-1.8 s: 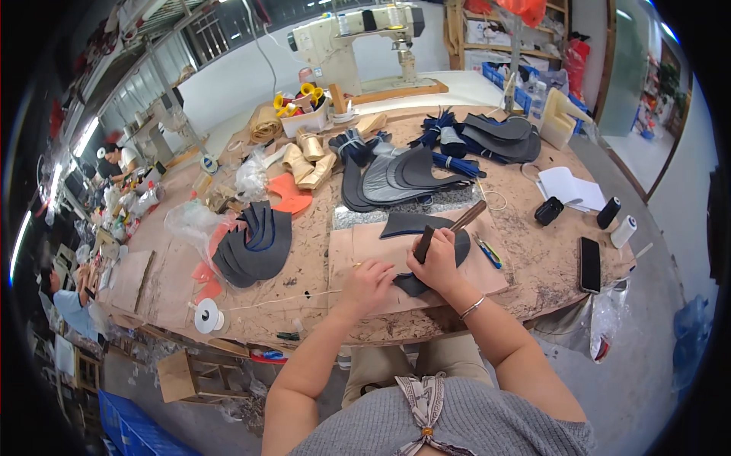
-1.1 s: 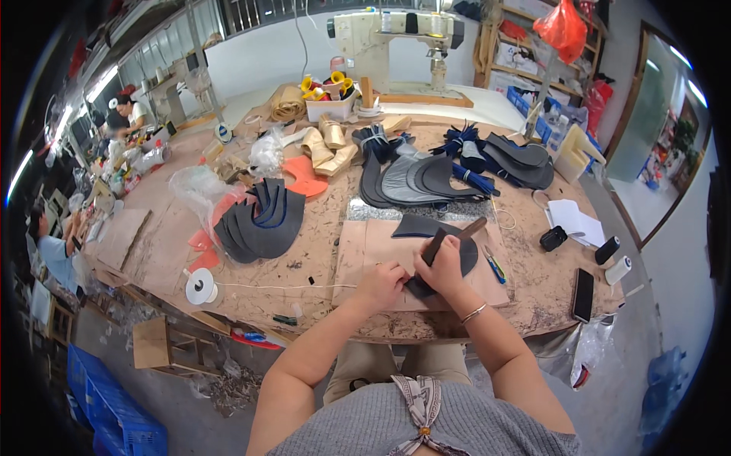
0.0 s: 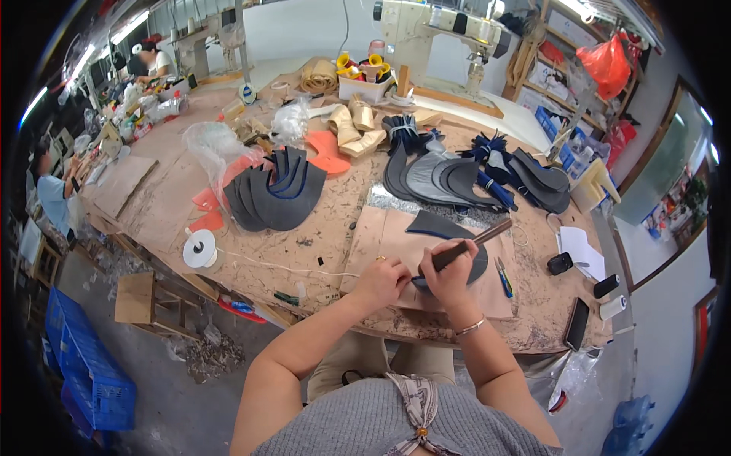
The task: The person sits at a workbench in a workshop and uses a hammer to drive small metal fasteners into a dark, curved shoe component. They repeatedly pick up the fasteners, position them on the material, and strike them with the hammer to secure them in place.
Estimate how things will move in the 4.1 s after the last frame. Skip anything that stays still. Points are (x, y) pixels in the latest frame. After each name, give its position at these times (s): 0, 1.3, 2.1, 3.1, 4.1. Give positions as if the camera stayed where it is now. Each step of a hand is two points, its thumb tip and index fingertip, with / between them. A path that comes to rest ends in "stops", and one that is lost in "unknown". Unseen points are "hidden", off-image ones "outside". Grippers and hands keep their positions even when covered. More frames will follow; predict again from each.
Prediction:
curved dark gray shoe piece: (479, 261) (469, 264) (469, 261) (386, 203) (300, 211)
blue and yellow thread snips: (505, 279) (506, 270) hidden (513, 242) (497, 233)
thin white cord: (291, 270) (314, 270) (307, 271) (318, 277) (318, 277)
left hand: (405, 279)/(405, 277) (401, 283)/(399, 280) (398, 283)/(394, 278) (355, 169)/(369, 166) (433, 192)/(432, 177)
right hand: (424, 251)/(431, 255) (502, 276)/(505, 269) (411, 285)/(414, 283) (500, 247)/(508, 237) (483, 239)/(485, 234)

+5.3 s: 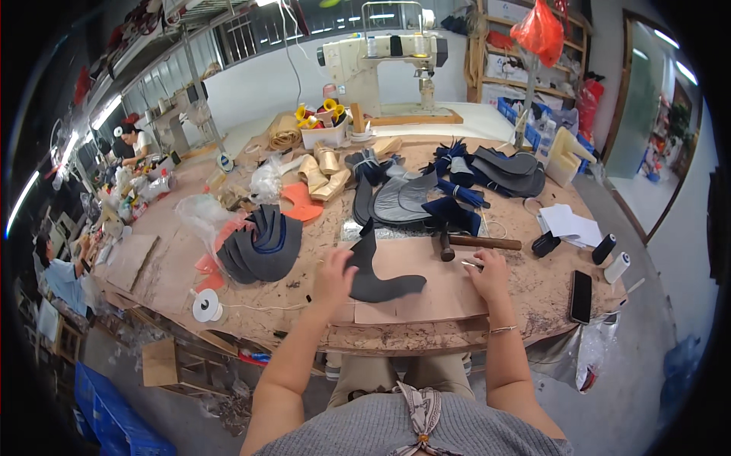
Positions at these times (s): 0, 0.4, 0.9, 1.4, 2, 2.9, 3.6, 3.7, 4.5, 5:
wooden-handled hammer: (472, 242) (482, 243) (481, 249) (502, 279) (498, 272) (480, 268) (483, 270) stops
curved dark gray shoe piece: (370, 283) (365, 277) (365, 277) (358, 276) (358, 291) (377, 305) (360, 288) stops
blue and yellow thread snips: (472, 266) (478, 267) (489, 270) stops
thin white cord: (274, 308) (276, 309) (283, 313) (316, 298) (325, 307) (307, 305) (319, 301) (324, 299) (324, 289) (319, 293)
left hand: (358, 271)/(351, 259) (361, 307)/(357, 298) (358, 306)/(368, 302) (417, 279)/(416, 277) (420, 302)/(419, 298) (360, 309)/(372, 304) (421, 301)/(421, 295) (418, 300)/(421, 296) (419, 302)/(426, 300) (418, 305)/(426, 302)
right hand: (468, 265)/(476, 258) (439, 243)/(451, 234) (425, 258)/(438, 255) (451, 276)/(459, 280) (452, 274)/(457, 281) (434, 270)/(441, 275) (434, 271)/(441, 275) (435, 270)/(442, 276) (439, 270)/(446, 277) (445, 271)/(451, 277)

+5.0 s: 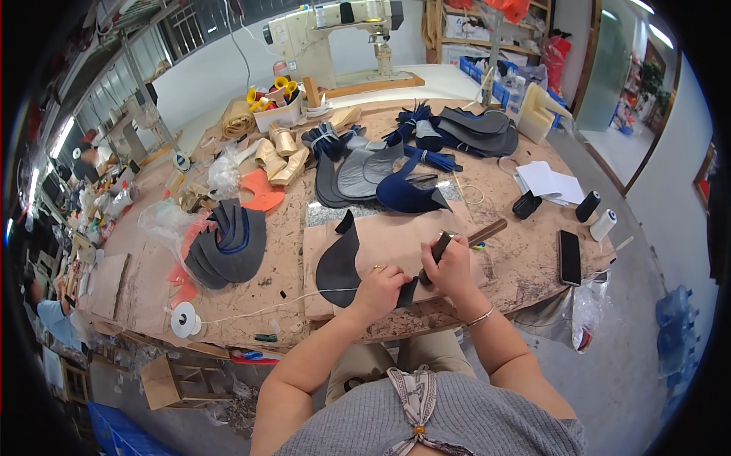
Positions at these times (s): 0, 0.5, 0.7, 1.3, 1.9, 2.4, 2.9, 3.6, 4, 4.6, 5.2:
wooden-handled hammer: (468, 241) (461, 238) (474, 232) (450, 238) (479, 228) (474, 222) (466, 216) (465, 219) (457, 230) stops
curved dark gray shoe piece: (338, 277) (340, 278) (339, 278) (338, 276) (358, 270) (356, 271) (355, 267) (367, 256) (369, 260) (380, 281) (381, 283)
thin white cord: (286, 302) (283, 302) (281, 302) (281, 301) (287, 302) (281, 303) (279, 308) (284, 319) (286, 319) (285, 318) (316, 289)
left hand: (399, 285)/(407, 281) (398, 289)/(409, 282) (401, 287)/(408, 282) (393, 286)/(398, 283) (411, 275)/(413, 273) (404, 277)/(407, 276) (398, 277)/(398, 276) (403, 275)/(408, 273) (406, 275)/(405, 270) (344, 313)/(342, 311) (349, 228)/(347, 232)

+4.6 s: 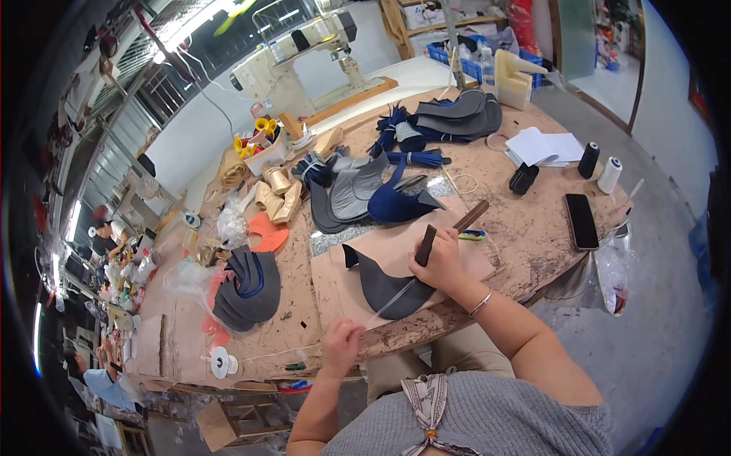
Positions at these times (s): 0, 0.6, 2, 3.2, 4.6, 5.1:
curved dark gray shoe piece: (388, 294) (392, 294) (414, 302) (424, 296) (408, 298) (414, 300)
thin white cord: (308, 345) (329, 314) (303, 329) (307, 342) (327, 294) (300, 340)
left hand: (363, 330)/(360, 329) (352, 249)/(352, 252) (409, 285)/(409, 283) (410, 284)/(411, 282) (313, 298)/(310, 294) (402, 289)/(406, 286)

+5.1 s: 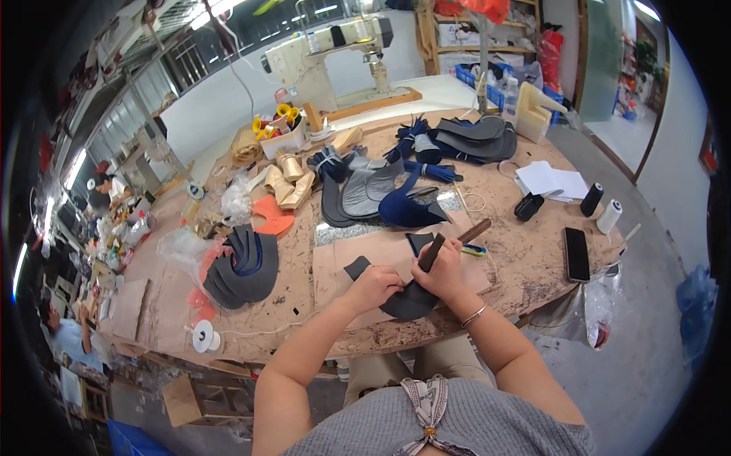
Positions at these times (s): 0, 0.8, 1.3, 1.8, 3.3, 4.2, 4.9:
curved dark gray shoe piece: (410, 303) (427, 292) (425, 297) (424, 293) (408, 295) stops
thin white cord: (291, 325) (296, 322) (303, 323) (298, 325) (306, 328) (269, 318) (295, 309)
left hand: (399, 292)/(404, 289) (411, 285)/(411, 284) (408, 287)/(408, 286) (407, 289)/(405, 288) (381, 319)/(377, 314) (344, 279)/(341, 272) (398, 287)/(397, 283)

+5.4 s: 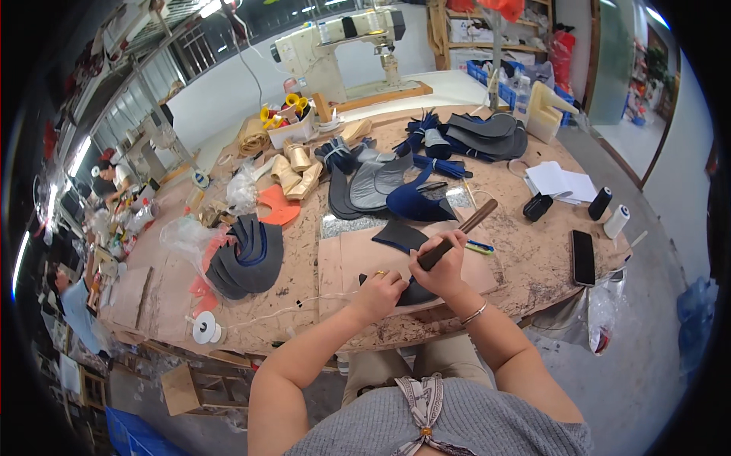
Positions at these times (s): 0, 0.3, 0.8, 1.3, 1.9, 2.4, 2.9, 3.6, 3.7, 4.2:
wooden-handled hammer: (457, 234) (456, 228) (440, 237) (449, 227) (466, 232) (452, 231) (455, 234) (457, 234) (455, 233) (449, 230)
curved dark gray shoe piece: (417, 292) (419, 289) (414, 292) (418, 287) (429, 283) (423, 285) (417, 287) stops
thin white cord: (297, 302) (296, 304) (292, 308) (297, 318) (302, 314) (296, 314) (294, 317) (289, 311) stops
left hand: (401, 289)/(403, 287) (404, 288)/(402, 286) (400, 289)/(401, 287) (405, 287)/(405, 285) (418, 279)/(417, 277) (413, 280)/(412, 279) (391, 289)/(384, 283) (378, 278)/(377, 275) (403, 279)/(405, 276) (399, 283)/(399, 281)
right hand: (413, 255)/(420, 254) (412, 252)/(419, 251) (407, 259)/(414, 258) (412, 256)/(419, 255) (428, 251)/(434, 250) (421, 252)/(426, 253) (419, 257)/(425, 254) (417, 255)/(422, 253) (417, 255)/(423, 254) (412, 259)/(417, 256)

